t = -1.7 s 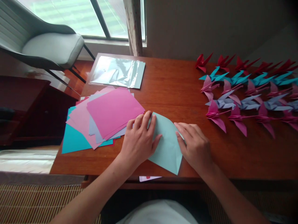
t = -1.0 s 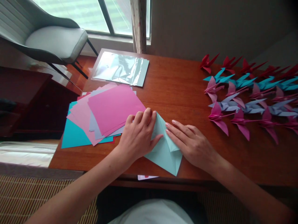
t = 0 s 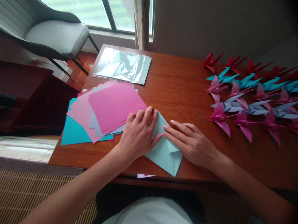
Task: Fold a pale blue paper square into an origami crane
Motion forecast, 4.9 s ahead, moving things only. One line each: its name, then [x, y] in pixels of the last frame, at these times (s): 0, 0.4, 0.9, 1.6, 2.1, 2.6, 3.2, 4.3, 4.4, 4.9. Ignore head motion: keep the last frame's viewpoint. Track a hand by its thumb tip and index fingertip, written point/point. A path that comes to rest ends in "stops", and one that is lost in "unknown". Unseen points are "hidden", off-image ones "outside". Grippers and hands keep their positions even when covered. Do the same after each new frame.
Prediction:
left hand: [163, 133]/[157, 111] [164, 134]/[157, 111] [162, 142]/[164, 127] [166, 149]/[167, 130] [166, 150]/[166, 130] [166, 151]/[167, 130] [166, 151]/[166, 131] [166, 150]/[167, 131] [166, 150]/[166, 131] [164, 148]/[166, 129]
right hand: [176, 142]/[164, 134] [176, 142]/[164, 135] [176, 143]/[164, 135] [165, 121]/[164, 120] [159, 110]/[163, 113] [168, 127]/[173, 126] [158, 110]/[163, 111] [166, 120]/[172, 121] [162, 115]/[168, 116] [162, 106]/[162, 104]

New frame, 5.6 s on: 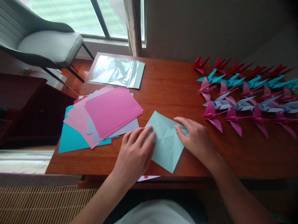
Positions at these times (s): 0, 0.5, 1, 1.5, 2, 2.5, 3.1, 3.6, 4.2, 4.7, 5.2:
left hand: [153, 145]/[156, 134] [146, 141]/[147, 125] [147, 134]/[145, 121] [152, 134]/[149, 122] [148, 134]/[147, 122] [147, 131]/[142, 117] [155, 128]/[153, 117] [152, 138]/[155, 117] [171, 148]/[161, 123] [170, 150]/[161, 123] [172, 150]/[162, 125]
right hand: [178, 126]/[174, 121] [179, 127]/[172, 118] [164, 134]/[162, 127] [163, 135]/[162, 127] [164, 134]/[162, 126] [172, 130]/[169, 123] [167, 132]/[162, 122] [163, 129]/[160, 118] [164, 121]/[160, 109] [165, 123]/[158, 111] [165, 122]/[159, 111]

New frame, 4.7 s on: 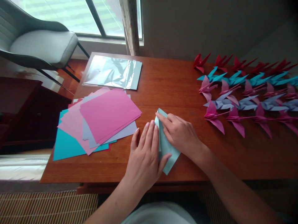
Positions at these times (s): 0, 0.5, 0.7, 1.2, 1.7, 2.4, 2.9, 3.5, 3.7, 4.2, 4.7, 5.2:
left hand: [170, 154]/[160, 127] [172, 154]/[161, 128] [174, 156]/[162, 129] stops
right hand: [164, 125]/[156, 113] [164, 124]/[157, 113] [164, 125]/[158, 113] [164, 125]/[158, 114] [163, 125]/[158, 113] [162, 123]/[158, 111] [162, 122]/[158, 110] [164, 120]/[160, 105] [163, 121]/[158, 109] [162, 123]/[157, 112] [162, 122]/[158, 109] [161, 125]/[157, 113]

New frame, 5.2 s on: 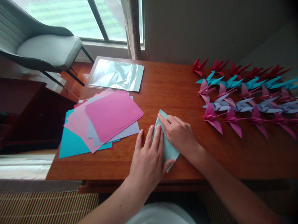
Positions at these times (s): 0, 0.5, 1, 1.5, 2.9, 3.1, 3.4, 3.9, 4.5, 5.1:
left hand: [171, 155]/[164, 131] [175, 156]/[165, 131] [171, 156]/[164, 132] [174, 156]/[164, 132] [162, 140]/[161, 124] [158, 144]/[161, 128] [155, 142]/[160, 126] [155, 136]/[162, 121] [156, 147]/[161, 131] [164, 154]/[162, 135]
right hand: [163, 125]/[158, 114] [163, 125]/[158, 114] [162, 129]/[156, 121] [163, 129]/[157, 120] [161, 123]/[159, 115] [161, 123]/[158, 115] [161, 123]/[158, 114] [161, 123]/[158, 114] [162, 119]/[158, 109] [161, 120]/[158, 109]

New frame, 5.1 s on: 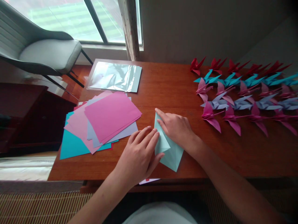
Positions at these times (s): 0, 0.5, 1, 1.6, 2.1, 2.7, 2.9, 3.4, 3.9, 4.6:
pale blue paper square: [167, 141] [166, 140] [167, 138] [165, 157] [162, 141] [165, 136] [165, 137] [164, 136] [165, 136] [168, 132]
left hand: [162, 153]/[161, 135] [155, 148]/[161, 134] [154, 148]/[161, 136] [151, 142]/[155, 133] [148, 124]/[146, 119] [155, 135]/[158, 126] [156, 136]/[158, 127] [142, 135]/[144, 124] [138, 140]/[139, 127] [141, 141]/[141, 119]
right hand: [159, 120]/[156, 109] [164, 116]/[159, 108] [173, 118]/[169, 111] [174, 115]/[169, 113] [172, 119]/[171, 119] [176, 116]/[173, 117] [176, 116]/[174, 117] [178, 118]/[176, 119] [179, 117]/[177, 119] [186, 111]/[182, 112]

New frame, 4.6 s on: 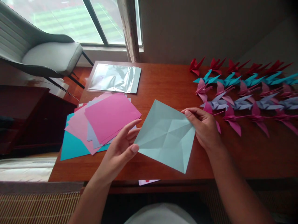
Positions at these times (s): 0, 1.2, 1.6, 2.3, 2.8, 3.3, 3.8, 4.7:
pale blue paper square: [167, 133] [164, 133] [166, 133] [165, 127] [164, 129] [162, 129] [163, 128] [164, 127]
left hand: [139, 142]/[140, 120] [159, 151]/[154, 121] [155, 143]/[153, 122] [141, 128]/[148, 127] [143, 130]/[147, 129] [140, 128]/[145, 127] [151, 130]/[149, 130] [158, 139]/[156, 121]
right hand: [185, 112]/[182, 112] [182, 113]/[179, 115] [187, 113]/[177, 116] [195, 163]/[170, 117] [183, 161]/[168, 110] [177, 148]/[170, 119] [180, 141]/[170, 115] [171, 129]/[168, 113]

